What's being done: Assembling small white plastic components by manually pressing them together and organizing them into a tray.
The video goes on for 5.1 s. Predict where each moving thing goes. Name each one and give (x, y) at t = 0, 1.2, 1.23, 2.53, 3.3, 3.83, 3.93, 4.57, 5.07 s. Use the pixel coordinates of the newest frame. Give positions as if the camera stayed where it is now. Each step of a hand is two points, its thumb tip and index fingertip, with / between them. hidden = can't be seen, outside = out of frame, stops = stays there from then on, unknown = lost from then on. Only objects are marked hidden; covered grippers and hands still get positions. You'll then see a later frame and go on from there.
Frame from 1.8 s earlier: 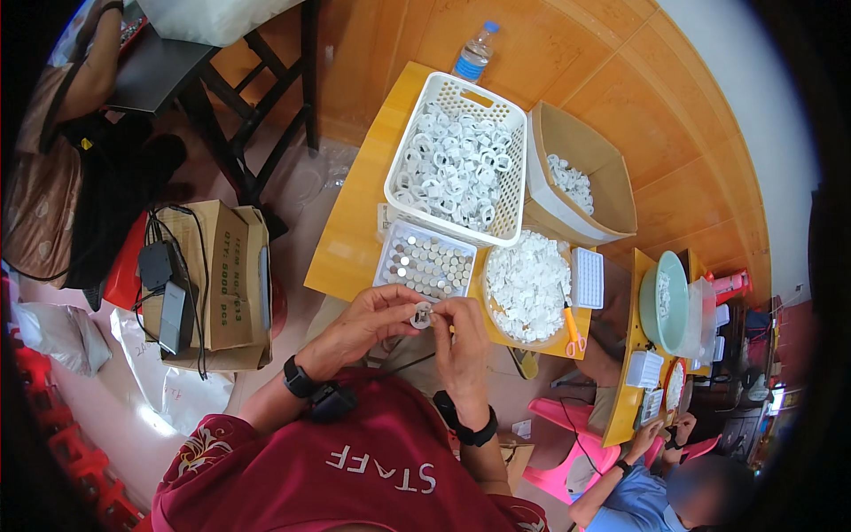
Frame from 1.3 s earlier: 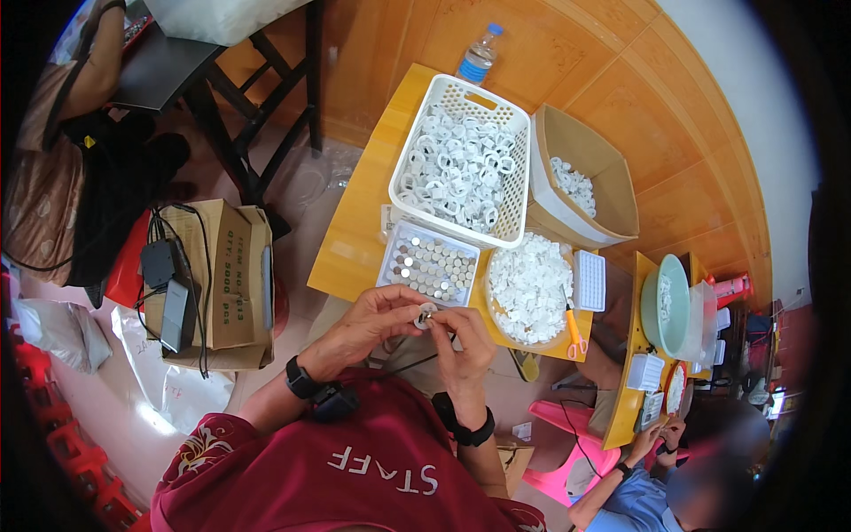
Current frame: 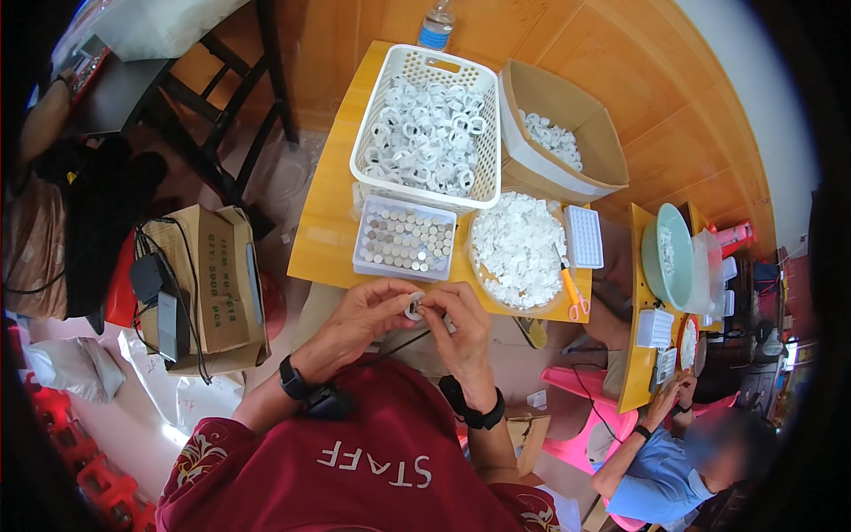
round white plastic housing: (415, 307) (404, 296) (404, 295) (430, 296) (434, 264) (427, 283) (426, 287) (427, 295) (426, 296)
left hand: (407, 299)/(418, 291) (389, 287)/(403, 280) (388, 286)/(403, 280) (431, 308)/(437, 289) (432, 278)/(440, 257) (412, 276)/(426, 267) (413, 279)/(427, 270) (418, 289)/(428, 279) (418, 289)/(429, 281)
right hand: (426, 309)/(429, 299) (455, 275)/(455, 268) (455, 272)/(455, 265) (447, 292)/(432, 281) (452, 268)/(442, 258) (442, 290)/(443, 278) (439, 293)/(440, 279) (438, 300)/(438, 289) (438, 299)/(441, 290)

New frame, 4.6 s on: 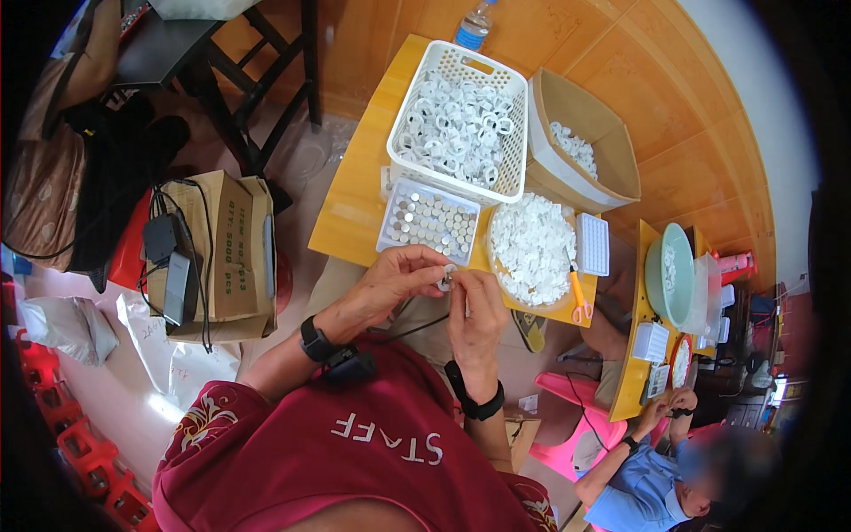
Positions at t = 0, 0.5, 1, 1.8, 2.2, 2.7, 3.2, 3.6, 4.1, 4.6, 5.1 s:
round white plastic housing: (447, 278) (446, 280) (443, 273) (421, 263) (425, 267) (429, 272) (429, 272) (428, 282) (440, 287) (416, 276) (421, 282)
silver button cell: hidden hidden hidden (467, 248) (444, 260) (431, 271) hidden hidden hidden hidden hidden
left hand: (440, 271)/(449, 264) (440, 271)/(450, 265) (438, 266)/(446, 263) (407, 250)/(421, 247) (413, 255)/(425, 251) (419, 263)/(431, 257) (427, 264)/(437, 261) (425, 271)/(434, 270) (436, 279)/(444, 277) (406, 262)/(417, 261) (410, 269)/(421, 267)
right hand: (457, 285)/(459, 273) (457, 284)/(462, 274) (450, 289)/(451, 272) (471, 255)/(474, 246) (457, 267)/(459, 257) (443, 279)/(443, 269) (448, 276)/(449, 262) (439, 289)/(440, 276) (450, 285)/(455, 280) (501, 264)/(503, 251) (501, 269)/(503, 254)

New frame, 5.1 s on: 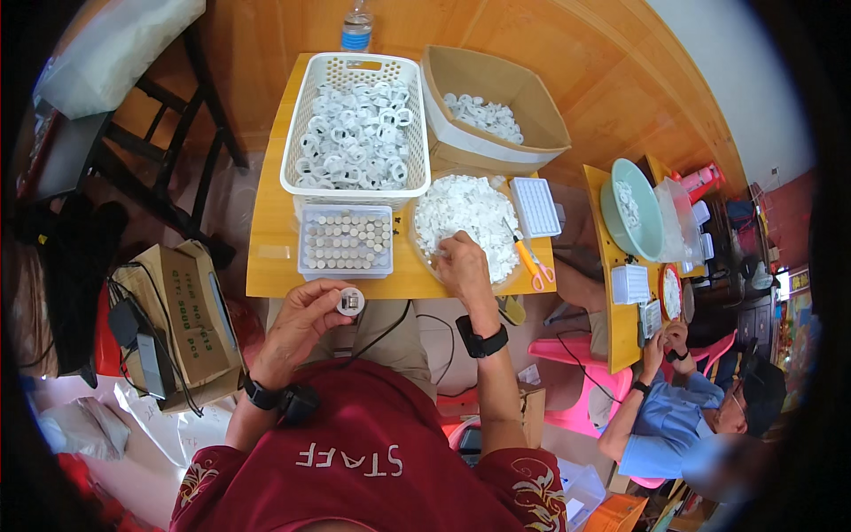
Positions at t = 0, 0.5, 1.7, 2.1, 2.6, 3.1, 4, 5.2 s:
round white plastic housing: (351, 302) (367, 300) (372, 298) (378, 295) (376, 298) (390, 303) (375, 296) hidden
small white plastic cover: hidden (425, 281) (374, 296) (380, 293) (379, 296) (391, 301) (376, 294) hidden
left hand: (335, 292)/(348, 287) (352, 291)/(367, 286) (369, 295)/(376, 287) (377, 297)/(381, 288) (373, 295)/(376, 287) (377, 309)/(387, 289) (364, 296)/(374, 282) (315, 279)/(329, 271)
right hand: (443, 260)/(440, 245) (429, 283)/(430, 265) (383, 302)/(387, 280) (384, 298)/(389, 289) (380, 298)/(386, 293) (398, 300)/(397, 291) (387, 296)/(390, 287) (411, 166)/(400, 165)

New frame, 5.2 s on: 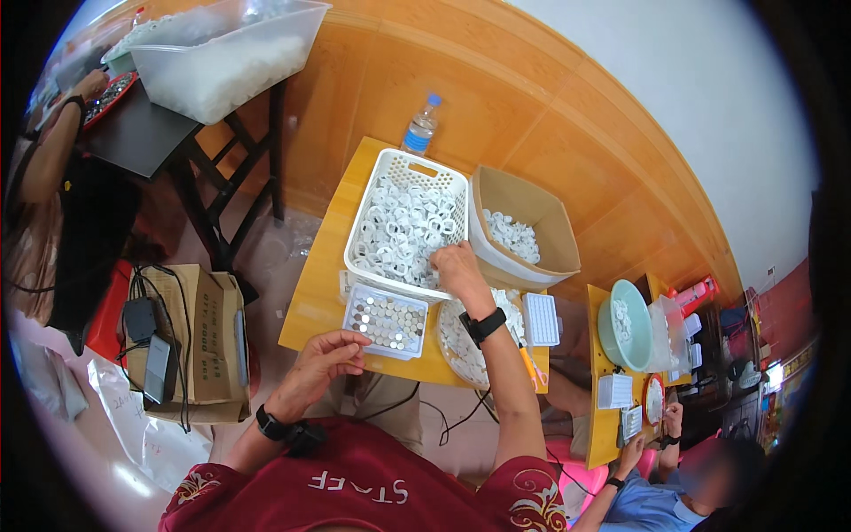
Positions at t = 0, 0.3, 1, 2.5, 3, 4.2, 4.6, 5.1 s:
round white plastic housing: hidden (431, 267) (391, 362) (385, 353) (387, 358) (376, 351) stops
left hand: (354, 346)/(366, 342) (354, 348)/(366, 343) (383, 369)/(392, 352) (374, 348)/(389, 341) (380, 355)/(393, 346) (364, 345)/(379, 336) stops
right hand: (443, 268)/(434, 264) (446, 271)/(442, 262) (399, 367)/(409, 364) (399, 359)/(404, 352) (397, 360)/(398, 358) (415, 336)/(417, 332) (416, 337)/(414, 333) (402, 356)/(405, 350)

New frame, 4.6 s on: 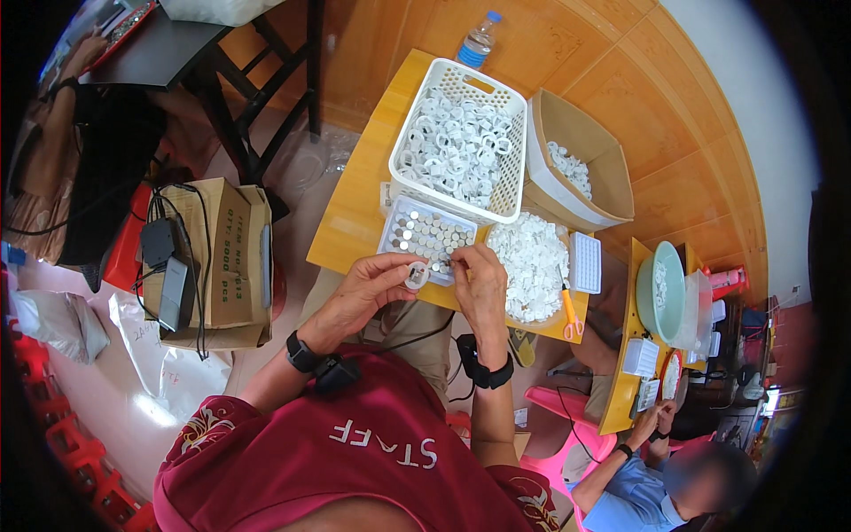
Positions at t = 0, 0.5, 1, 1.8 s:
left hand: (403, 269)/(421, 260) (408, 269)/(424, 260) (410, 272)/(425, 263) (419, 276)/(432, 267)
right hand: (460, 263)/(458, 258) (444, 283)/(449, 276) (430, 286)/(432, 278) (438, 286)/(439, 278)

